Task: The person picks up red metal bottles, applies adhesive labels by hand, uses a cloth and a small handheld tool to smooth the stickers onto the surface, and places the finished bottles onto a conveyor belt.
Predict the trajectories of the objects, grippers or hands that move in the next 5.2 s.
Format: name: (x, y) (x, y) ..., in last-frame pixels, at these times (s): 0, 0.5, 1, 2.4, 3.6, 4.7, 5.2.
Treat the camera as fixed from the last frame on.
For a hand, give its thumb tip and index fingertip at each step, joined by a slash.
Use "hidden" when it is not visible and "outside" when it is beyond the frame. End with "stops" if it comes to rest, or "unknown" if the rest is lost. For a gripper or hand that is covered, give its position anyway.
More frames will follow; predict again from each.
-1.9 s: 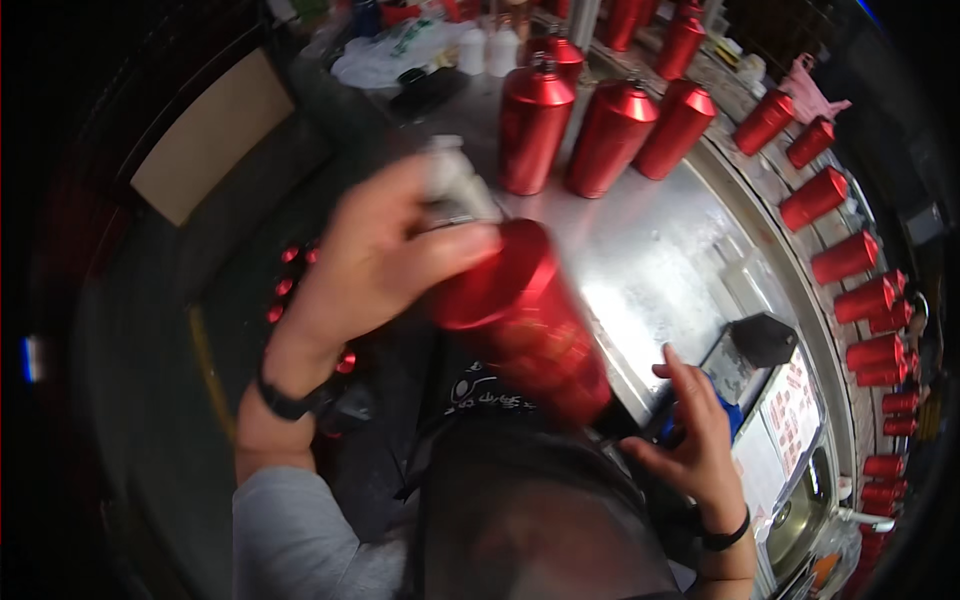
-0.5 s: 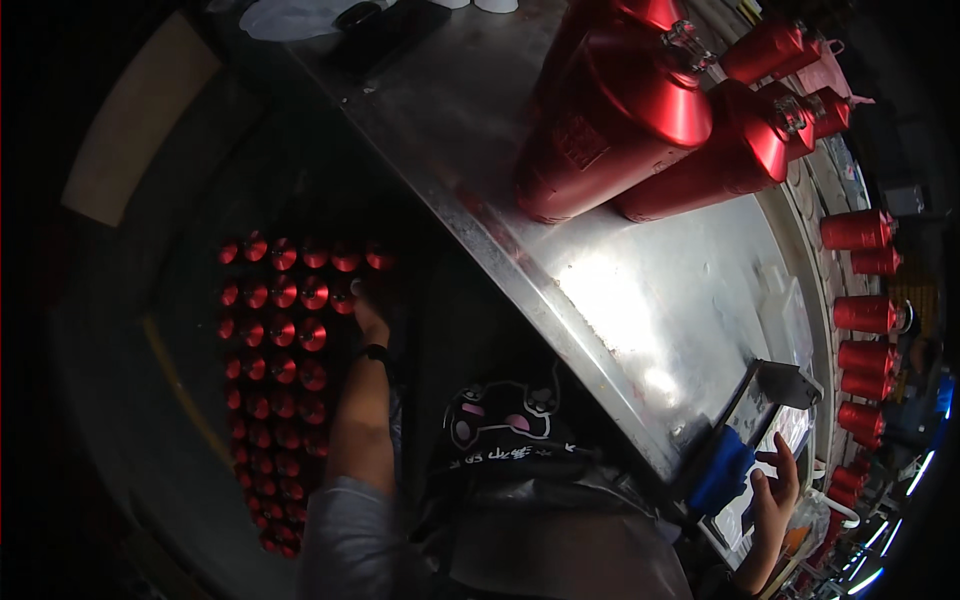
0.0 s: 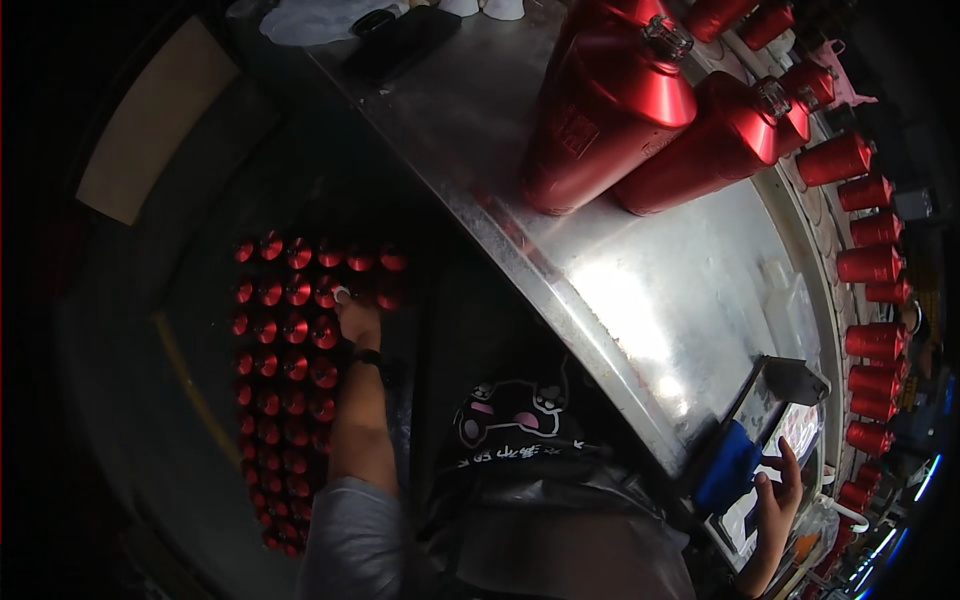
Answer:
red metal bottle: (355, 297) (353, 290) (349, 293) (379, 287) (399, 285) hidden hidden
red metal bottle: (789, 127) (789, 127) (789, 127) (789, 127) (789, 127) (789, 127) (807, 134)
left hand: (362, 295)/(342, 290) (355, 285)/(349, 280) (344, 283)/(333, 279) (387, 285)/(382, 273) (408, 273)/(412, 272) (887, 393)/(920, 339) (901, 195)/(903, 146)
right hand: (760, 472)/(784, 439) (754, 447)/(777, 417) (754, 455)/(778, 424) (754, 430)/(771, 403) (770, 443)/(785, 417) (823, 499)/(841, 464) (830, 525)/(842, 499)

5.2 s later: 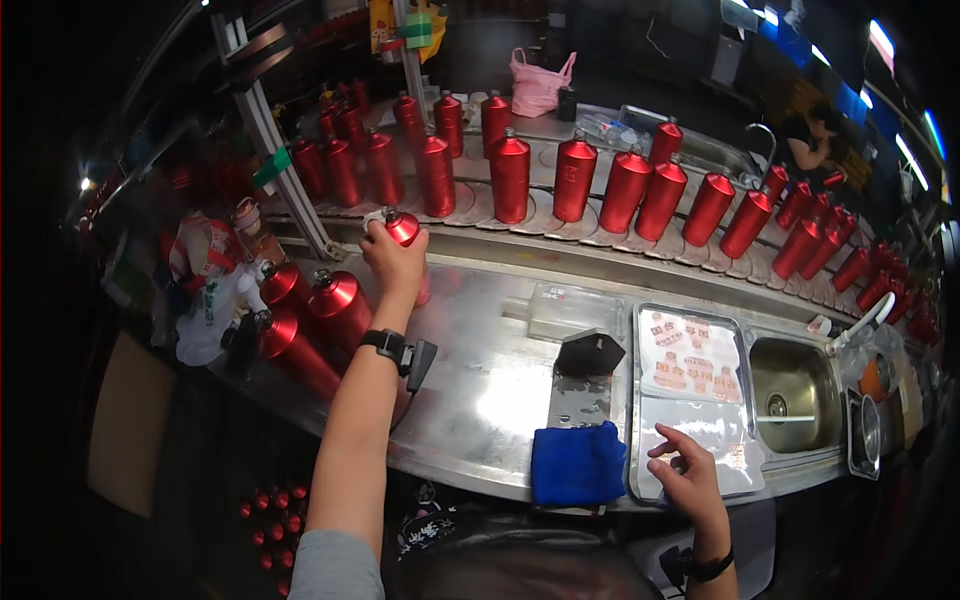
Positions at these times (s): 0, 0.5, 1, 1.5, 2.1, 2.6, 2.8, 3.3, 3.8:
red metal bottle: (406, 258) (559, 365) (609, 437) (598, 428) (601, 403) (619, 400) stops
left hand: (424, 232)/(381, 221) (593, 325)/(566, 264) (630, 371)/(632, 371) (631, 379)/(622, 365) (643, 354)/(628, 327) (683, 368)/(664, 339) stops
right hand: (651, 466)/(661, 430) (644, 456)/(651, 384) (655, 498)/(681, 419) (621, 488)/(636, 418) (661, 462)/(680, 381) (682, 469)/(706, 384) stops

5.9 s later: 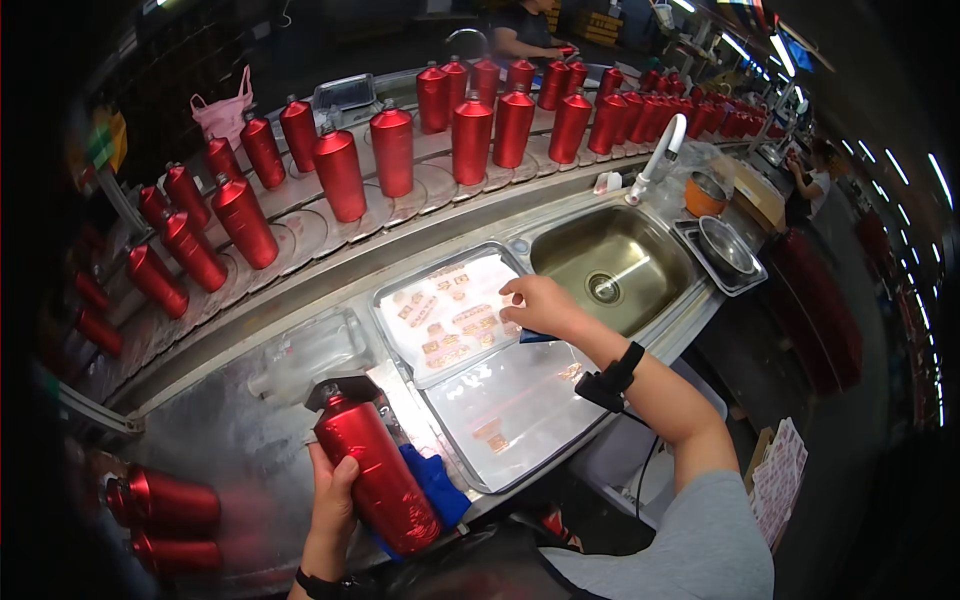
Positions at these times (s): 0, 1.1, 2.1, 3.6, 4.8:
gold-lettered decal: (453, 283) (449, 276) (352, 482) (362, 532) (377, 528)
small blue squeegee: (537, 334) (471, 283) hidden hidden (425, 509)
left hand: (351, 458)/(335, 419) (331, 438)/(319, 398) (349, 499)/(314, 441) (343, 520)/(302, 480) (324, 543)/(298, 502)
right hand: (506, 313)/(507, 294) (453, 264)/(455, 257) (404, 496)/(406, 480) (403, 545)/(409, 534) (397, 519)/(395, 506)

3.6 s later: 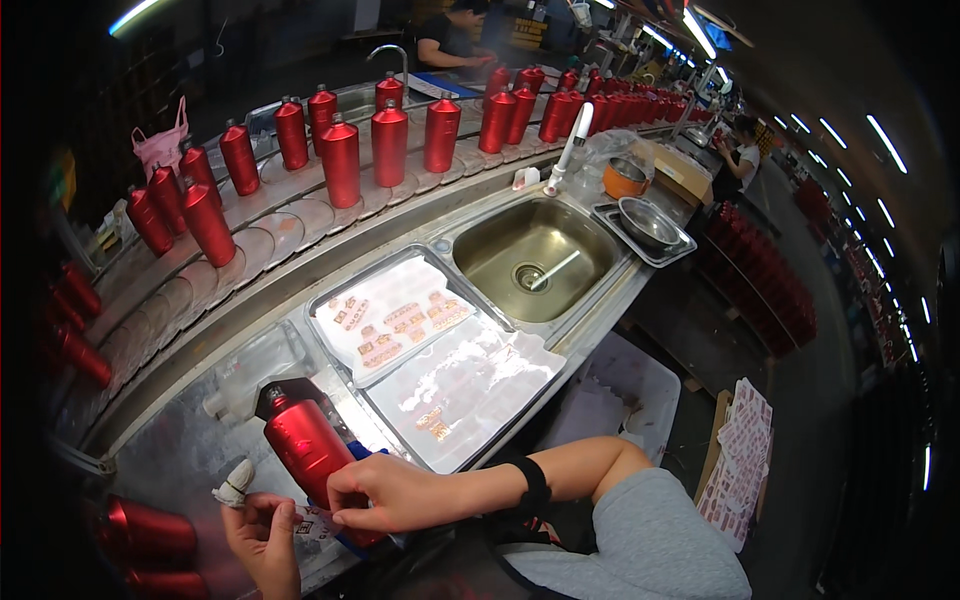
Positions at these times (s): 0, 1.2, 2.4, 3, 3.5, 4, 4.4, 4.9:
red metal bottle: (319, 457) (319, 457) (335, 483) (341, 454) (338, 450) (334, 451) (323, 470) (329, 490)
gold-lettered decal: (310, 520) (302, 524) (272, 466) (342, 425) (337, 420) (327, 412) (295, 421) (257, 467)
left hand: (285, 502)/(245, 465) (272, 527)/(243, 486) (256, 451)/(240, 417) (320, 416)/(309, 398) (307, 429)/(286, 408) (331, 448)/(311, 427) (307, 459)/(273, 420) (274, 495)/(240, 451)
right hand: (341, 519)/(347, 510) (338, 502)/(336, 490) (280, 487)/(291, 413) (343, 450)/(351, 376) (354, 454)/(356, 383) (351, 433)/(347, 376) (314, 449)/(312, 380) (265, 450)/(271, 411)

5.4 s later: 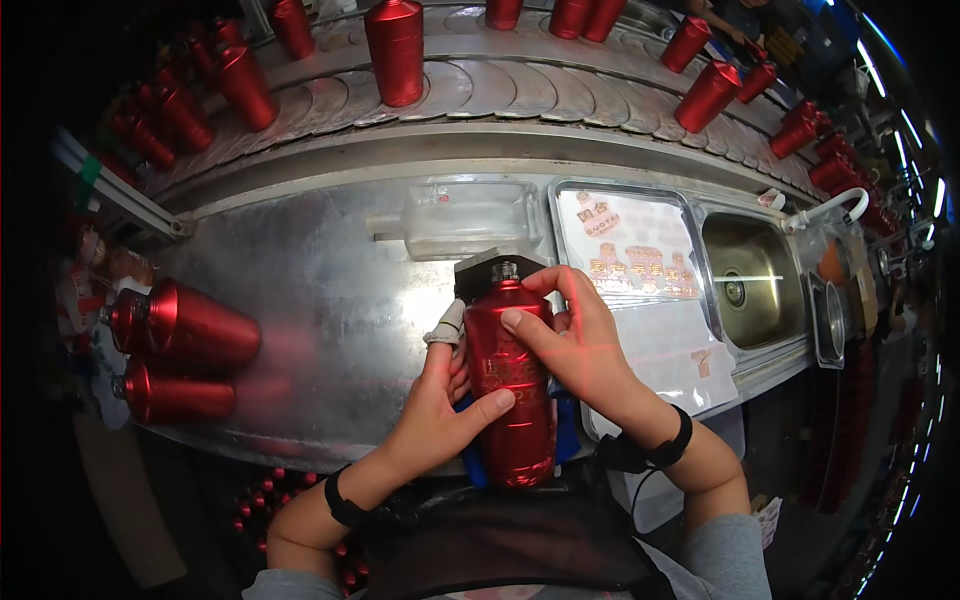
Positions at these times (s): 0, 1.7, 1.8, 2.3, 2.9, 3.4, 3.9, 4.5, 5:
red metal bottle: (511, 382) (504, 386) (504, 386) (522, 381) (531, 379) (522, 382) stops
gold-lettered decal: (507, 360) (498, 361) (499, 361) (519, 350) (527, 349) (519, 353) stops
left hand: (510, 397)/(458, 304) (500, 400)/(455, 311) (501, 399)/(456, 311) (521, 389)/(474, 306) (523, 388)/(484, 303) (508, 367)/(474, 295) (504, 341)/(474, 284) (492, 316)/(477, 276) (513, 310)/(504, 284)
right hand: (508, 316)/(532, 289) (498, 337)/(525, 291) (504, 334)/(525, 291) (546, 381)/(559, 323) (543, 390)/(566, 319) (544, 367)/(556, 315) (537, 346)/(552, 308) (508, 320)/(538, 294) (524, 334)/(541, 296)

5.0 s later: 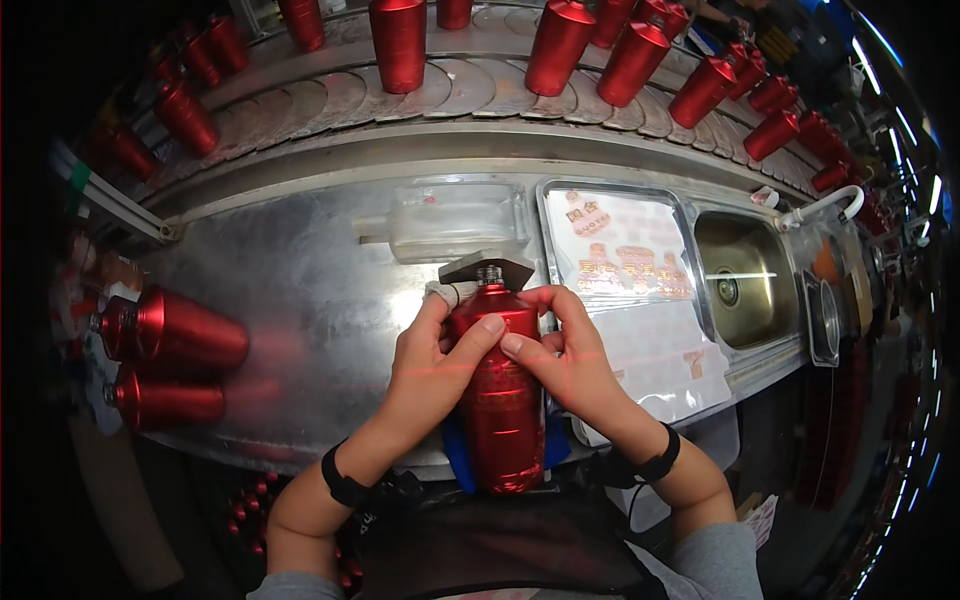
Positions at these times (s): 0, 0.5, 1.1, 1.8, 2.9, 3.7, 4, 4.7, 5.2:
red metal bottle: (499, 390) (503, 390) (497, 391) (505, 389) (569, 392) (617, 389) (608, 368) (605, 392) (581, 406)
gold-lettered decal: (498, 366) (500, 365) (496, 367) (503, 366) (560, 358) (609, 356) (599, 337) (601, 357) (573, 375)
left hand: (495, 319)/(487, 290) (485, 316)/(484, 287) (482, 336)/(471, 287) (495, 318)/(489, 284) (538, 302)/(542, 275) (600, 310)/(583, 273) (596, 295)/(575, 259) (592, 315)/(570, 272) (541, 328)/(539, 279)
right hand: (507, 343)/(525, 302) (503, 330)/(527, 300) (495, 326)/(522, 306) (507, 337)/(529, 297) (569, 317)/(576, 289) (634, 312)/(632, 286) (611, 301)/(613, 274) (618, 312)/(613, 286) (586, 337)/(596, 296)

